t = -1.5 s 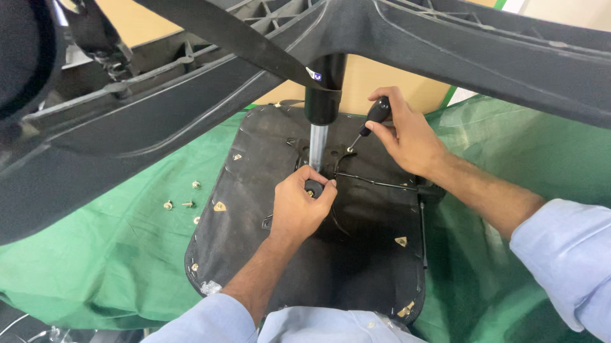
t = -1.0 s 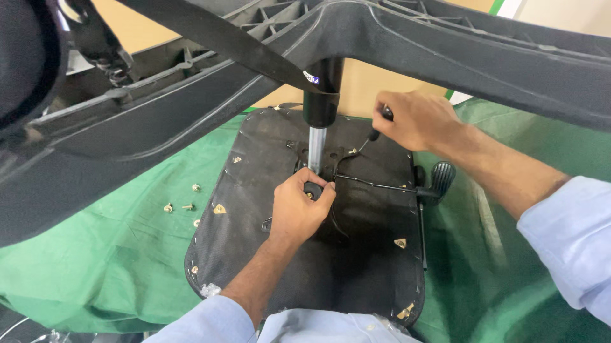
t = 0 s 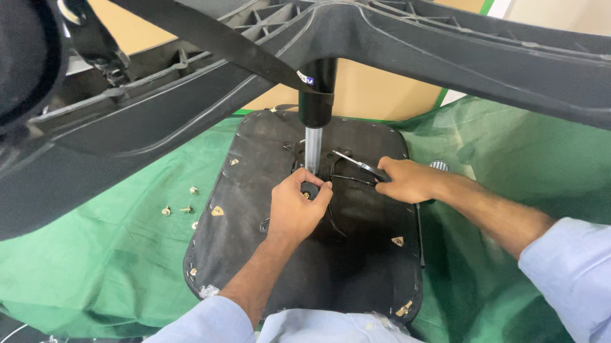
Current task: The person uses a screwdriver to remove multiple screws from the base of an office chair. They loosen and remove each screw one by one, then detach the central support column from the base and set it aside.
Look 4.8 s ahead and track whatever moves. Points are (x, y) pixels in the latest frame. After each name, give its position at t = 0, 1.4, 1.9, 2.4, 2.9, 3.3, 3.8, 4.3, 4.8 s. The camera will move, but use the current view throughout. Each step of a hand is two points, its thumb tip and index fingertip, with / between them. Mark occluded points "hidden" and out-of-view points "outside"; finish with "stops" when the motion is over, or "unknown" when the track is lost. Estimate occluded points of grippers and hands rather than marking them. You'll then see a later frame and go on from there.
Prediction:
black-handled screwdriver: (369, 169) (366, 205) (360, 226) (363, 232) (374, 227) (378, 226) (372, 218) (341, 233) (339, 246)
chair base with central column and mounting plate: (315, 109) (305, 114) (305, 114) (305, 114) (309, 111) (263, 91) (62, 111) (1, 148) (32, 149)
black strap with metal clip: (220, 40) (220, 40) (220, 40) (220, 40) (175, 52) (121, 31) outside (18, 232) (75, 208)
small metal screw: hidden (264, 162) (221, 188) (177, 214) (186, 225) stops
left hand: (330, 185)/(318, 190) (265, 170)/(264, 160) (232, 220)/(231, 218) (188, 204)/(186, 199) (347, 120)/(339, 125) (286, 98)/(270, 103) (112, 118)/(92, 124) (59, 153)/(32, 154) (54, 143)/(57, 151)
right hand: (377, 187)/(382, 171) (373, 232)/(381, 212) (369, 243)/(375, 229) (368, 252)/(378, 244) (371, 243)/(379, 251) (378, 244)/(384, 250) (367, 236)/(378, 237) (339, 249)/(351, 250) (336, 262)/(351, 254)

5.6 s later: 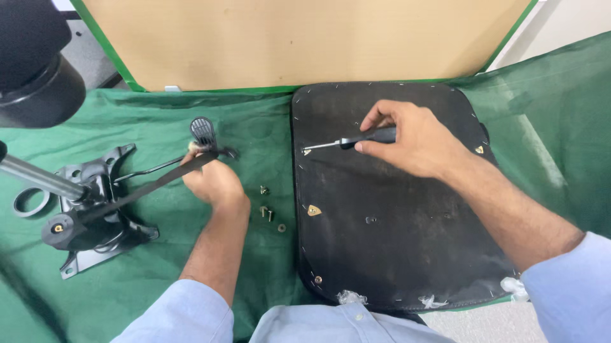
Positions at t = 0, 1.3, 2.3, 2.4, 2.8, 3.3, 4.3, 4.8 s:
black-handled screwdriver: (349, 142) (328, 164) (305, 91) (302, 92) (294, 88) (278, 100) (266, 102) (270, 90)
black strap with metal clip: (143, 191) (135, 288) stops
left hand: (205, 148)/(202, 143) (212, 181)/(217, 175) (312, 155)/(310, 148) (312, 155)/(308, 148) (312, 154)/(307, 149) (312, 155)/(303, 151) stops
right hand: (362, 149)/(369, 130) (347, 182)/(354, 175) (325, 108)/(324, 67) (322, 110)/(320, 70) (317, 90)/(321, 65) (298, 84)/(304, 119) (294, 82)/(305, 112) (311, 70)/(327, 73)

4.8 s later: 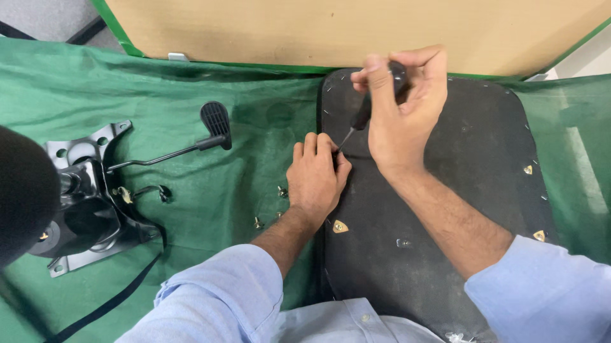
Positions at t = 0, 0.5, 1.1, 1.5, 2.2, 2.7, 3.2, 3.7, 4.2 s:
black-handled screwdriver: (363, 116) (353, 114) (364, 125) (361, 121) (439, 220) stops
black-handled screwdriver: hidden hidden hidden hidden hidden hidden (561, 181) (518, 193) (434, 117)
left hand: (342, 156)/(331, 150) (344, 157)/(331, 153) (343, 160)/(330, 157) (344, 158)/(331, 153) (348, 173)/(351, 166) (336, 227)/(331, 188) (348, 226)/(356, 212) (401, 228)/(411, 204) (351, 166)/(351, 157)
right hand: (378, 62)/(396, 67) (349, 47)/(357, 64) (357, 112)/(387, 94) (369, 121)/(368, 98) (489, 209)/(495, 193) (540, 239)/(543, 235) (555, 184)/(557, 195) (400, 214)/(390, 204) (443, 105)/(444, 88)

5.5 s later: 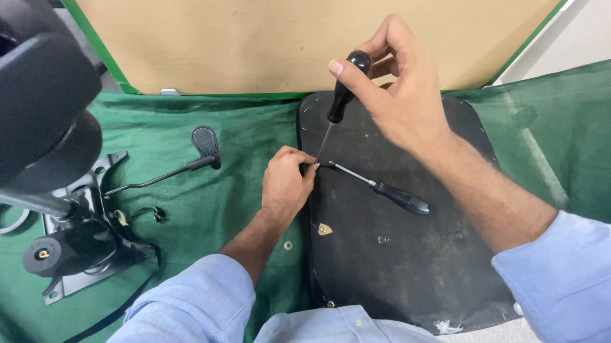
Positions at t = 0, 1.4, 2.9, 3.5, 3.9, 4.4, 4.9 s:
black-handled screwdriver: (337, 110) (324, 126) (342, 109) (336, 114) (342, 111) (338, 116) (328, 118)
left hand: (314, 166)/(312, 163) (314, 166)/(313, 161) (312, 165)/(312, 160) (314, 170)/(309, 160) (319, 177)/(303, 149) stops
right hand: (332, 62)/(364, 58) (327, 63)/(330, 99) (348, 68)/(361, 59) (337, 76)/(347, 63) (355, 74)/(350, 49) (348, 80)/(367, 71) (327, 74)/(337, 69)

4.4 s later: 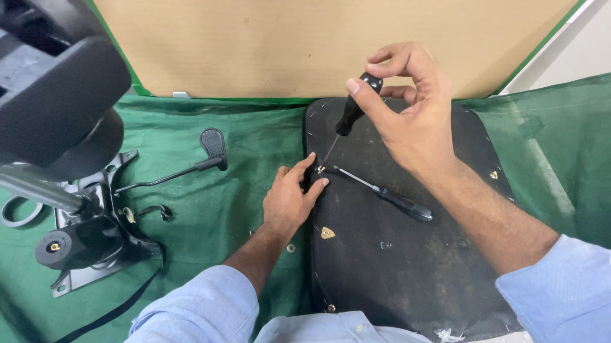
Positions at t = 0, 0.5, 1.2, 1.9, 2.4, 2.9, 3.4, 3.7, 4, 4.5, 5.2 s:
left hand: (326, 183)/(311, 157) (325, 183)/(310, 158) (318, 171)/(321, 161) stops
right hand: (358, 87)/(377, 80) (337, 82)/(347, 77) (355, 77)/(355, 66) (350, 81)/(349, 68) (358, 84)/(366, 55) (351, 79)/(359, 69) (353, 79)/(350, 62) (348, 84)/(353, 70) (352, 81)/(353, 63) (357, 82)/(355, 56) (357, 77)/(363, 68)

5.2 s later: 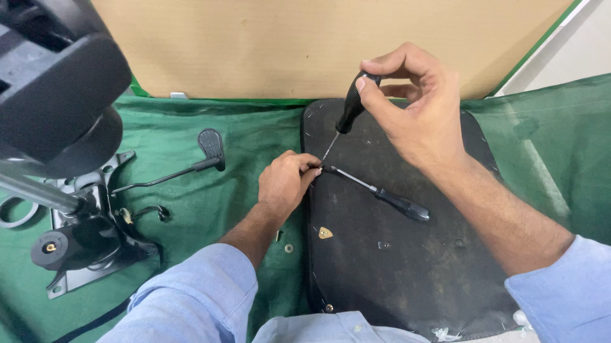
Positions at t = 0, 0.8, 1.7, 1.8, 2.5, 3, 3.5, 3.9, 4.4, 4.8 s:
right hand: (358, 80)/(364, 72) (365, 79)/(371, 76) (364, 82)/(365, 64) (363, 81)/(359, 61) (362, 83)/(364, 71) (361, 83)/(358, 65) (367, 78)/(373, 68) (359, 85)/(362, 73) (362, 85)/(374, 72) (370, 78)/(381, 72)

